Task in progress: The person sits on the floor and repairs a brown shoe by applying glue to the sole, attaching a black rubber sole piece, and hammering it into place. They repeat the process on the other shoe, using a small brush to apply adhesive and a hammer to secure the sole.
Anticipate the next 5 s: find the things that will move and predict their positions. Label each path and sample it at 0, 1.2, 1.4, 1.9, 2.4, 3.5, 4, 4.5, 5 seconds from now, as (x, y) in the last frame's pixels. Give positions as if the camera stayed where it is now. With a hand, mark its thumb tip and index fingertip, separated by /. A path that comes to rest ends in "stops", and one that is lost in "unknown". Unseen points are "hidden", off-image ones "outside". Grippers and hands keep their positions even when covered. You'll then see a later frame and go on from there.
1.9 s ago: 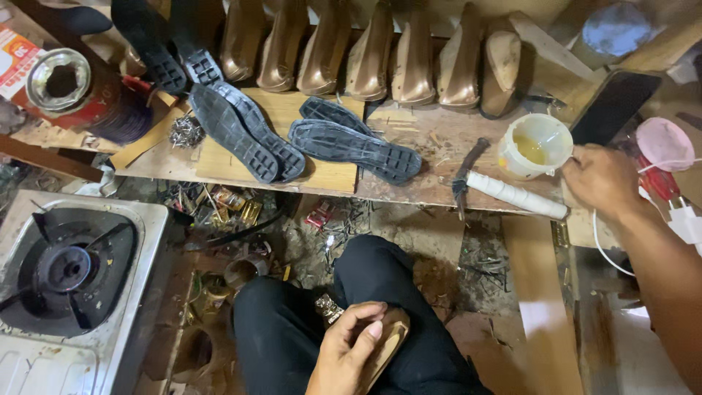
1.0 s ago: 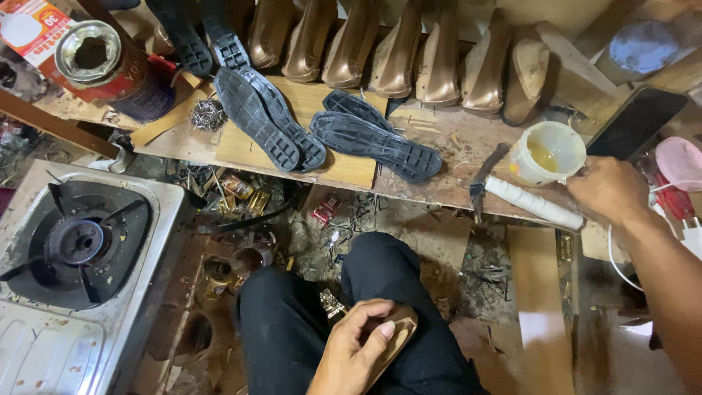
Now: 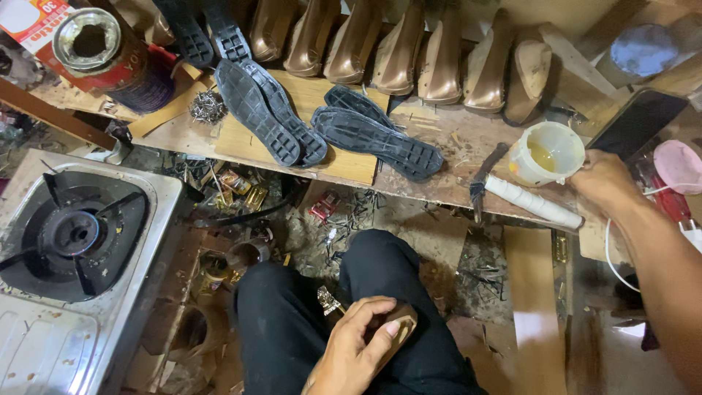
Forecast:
bronze shoe on last with black sole: (389, 336) (397, 336) (396, 334) (372, 334) (362, 349) (389, 320) (349, 297) (345, 295) (348, 301)
thin dark glue applicator: hidden (606, 155) (574, 160) (411, 364) hidden (556, 145) (545, 144) (549, 142) (573, 147)
left hand: (392, 326)/(391, 307) (415, 367)/(400, 306) (417, 363)/(404, 303) (409, 373)/(379, 372) (397, 374)/(382, 373) (400, 345)/(386, 285) (362, 316)/(325, 255) (356, 310)/(318, 254) (363, 322)/(320, 261)
right hand: (551, 162)/(563, 153) (610, 159)/(617, 164) (582, 168)/(576, 161) (439, 363)/(444, 354) (481, 384)/(477, 374) (565, 147)/(571, 144) (543, 143)/(551, 137) (550, 141)/(556, 136) (578, 143)/(583, 143)

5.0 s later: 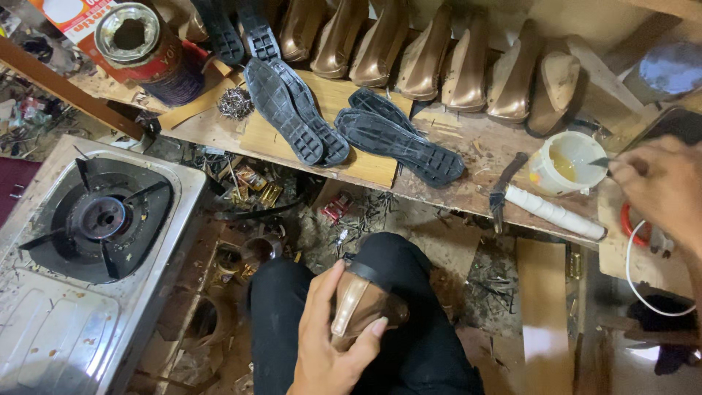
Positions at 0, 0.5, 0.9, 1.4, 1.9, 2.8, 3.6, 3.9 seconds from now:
bronze shoe on last with black sole: (365, 304) (380, 306) (379, 313) (382, 313) (387, 316) (390, 317) (333, 299) (374, 290)
thin dark glue applicator: (603, 163) (546, 213) (436, 309) (427, 310) (428, 316) (446, 330) (586, 197) (594, 206)
left hand: (378, 326)/(340, 262) (399, 327)/(357, 264) (398, 337)/(356, 272) (401, 337)/(360, 272) (404, 339)/(363, 275) (409, 342)/(367, 277) (302, 297)/(286, 266) (340, 303)/(316, 268)
right hand: (605, 160)/(610, 160) (564, 223)/(555, 218) (450, 308)/(458, 298) (437, 310)/(443, 299) (445, 317)/(447, 305) (465, 328)/(468, 321) (567, 222)/(574, 217) (405, 352)/(398, 309)

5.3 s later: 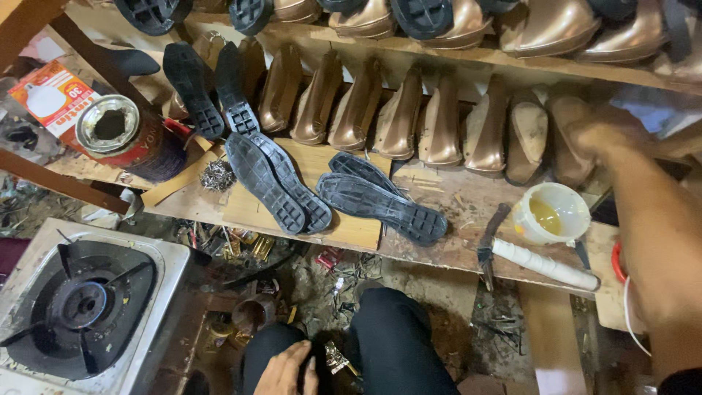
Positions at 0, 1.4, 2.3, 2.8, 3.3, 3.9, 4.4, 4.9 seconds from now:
bronze shoe on wooden last: (487, 128) (487, 128) (487, 128) (481, 125) (498, 152) (228, 322) (35, 227) outside
white plastic glue cup: (551, 215) (551, 215) (553, 228) (516, 223) stops
left hand: (311, 361)/(307, 342) (316, 360)/(312, 345) (316, 364)/(313, 347) (314, 358)/(311, 344) (320, 359)/(314, 345) (246, 370)/(231, 347) (55, 250)/(23, 256) outside
right hand: (567, 133)/(588, 123) (517, 124)/(535, 76) (540, 243)/(540, 196) (465, 139)/(490, 126) (522, 191)/(508, 175) (344, 366)/(336, 318) (335, 362)/(332, 341) (325, 359)/(320, 342)

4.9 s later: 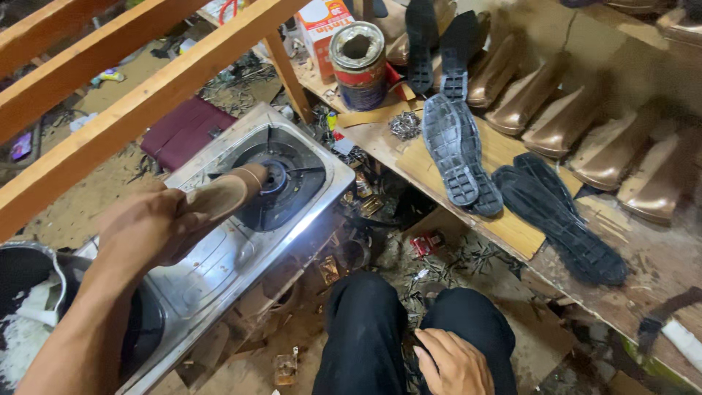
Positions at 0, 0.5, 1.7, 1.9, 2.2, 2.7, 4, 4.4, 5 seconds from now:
bronze shoe on wooden last: (214, 203) (294, 172) (422, 358) (420, 341) (420, 341) (420, 341) (420, 341) (421, 346) (424, 386)
black rubber sole: (449, 149) (449, 149) (438, 171) (359, 241) (334, 245) (298, 169) (277, 156) (441, 201) outside
left hand: (203, 216)/(184, 212) (273, 197)/(267, 185) (395, 326)/(399, 303) (344, 278)/(364, 248) (344, 255)/(363, 250) (260, 220)/(244, 196) (317, 249)/(307, 218) (476, 356)/(480, 325) (409, 364)/(407, 322)
right hand: (418, 349)/(419, 331) (451, 350)/(449, 338) (454, 192)/(451, 168) (427, 249)/(414, 228) (354, 281)/(359, 241) (313, 181)/(325, 175) (295, 172)/(307, 165) (436, 217)/(446, 181) outside

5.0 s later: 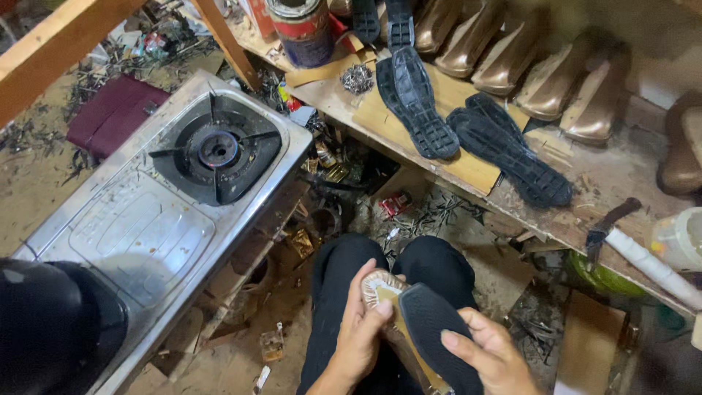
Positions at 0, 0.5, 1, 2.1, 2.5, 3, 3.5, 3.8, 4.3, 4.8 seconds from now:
bronze shoe on wooden last: (400, 324) (399, 333) (401, 337) (385, 330) (379, 329) (377, 330) (378, 332) (383, 333) (383, 335) (394, 339)
black rubber sole: (439, 338) (416, 343) (416, 345) (391, 347) (380, 343) (374, 346) (374, 346) (382, 352) (384, 356) (395, 361)
left hand: (383, 302)/(378, 267) (357, 292)/(386, 278) (358, 302)/(387, 285) (349, 319)/(352, 293) (341, 321)/(344, 298) (330, 321)/(335, 313) (346, 321)/(333, 322) (365, 335)/(356, 323) (372, 343)/(366, 326) (370, 342)/(358, 331)
right hand: (447, 337)/(440, 325) (423, 341)/(418, 334) (422, 347)/(416, 340) (389, 346)/(389, 335) (377, 342)/(373, 330) (398, 367)/(409, 355) (410, 346)/(415, 346) (407, 352)/(413, 350) (407, 355)/(418, 352) (418, 355)/(416, 335)

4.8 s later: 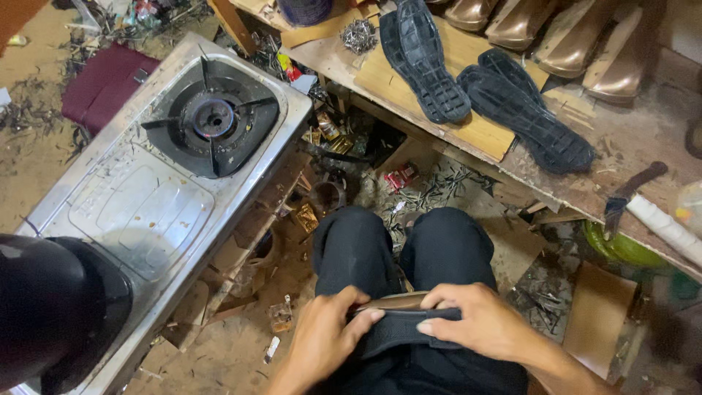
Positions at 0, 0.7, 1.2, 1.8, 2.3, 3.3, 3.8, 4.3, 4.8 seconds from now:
bronze shoe on wooden last: (400, 309) (422, 301) (426, 295) (428, 305) (430, 328) (420, 347) (421, 345) (413, 350) (400, 328)
black rubber sole: (401, 331) (423, 323) (428, 315) (431, 321) (435, 347) (428, 361) (428, 361) (420, 363) (406, 341)
left hand: (376, 313)/(363, 302) (410, 305)/(402, 279) (421, 286)/(406, 277) (421, 302)/(423, 252) (429, 320)/(419, 287) (420, 340)/(411, 320) (418, 348)/(415, 321) (412, 354)/(415, 324) (390, 331)/(388, 310)
right hand: (424, 326)/(423, 306) (432, 307)/(436, 292) (438, 301)/(442, 290) (440, 302)/(442, 287) (441, 323)/(443, 307) (418, 347)/(436, 338) (420, 350)/(437, 339) (412, 354)/(429, 342) (401, 347)/(417, 327)

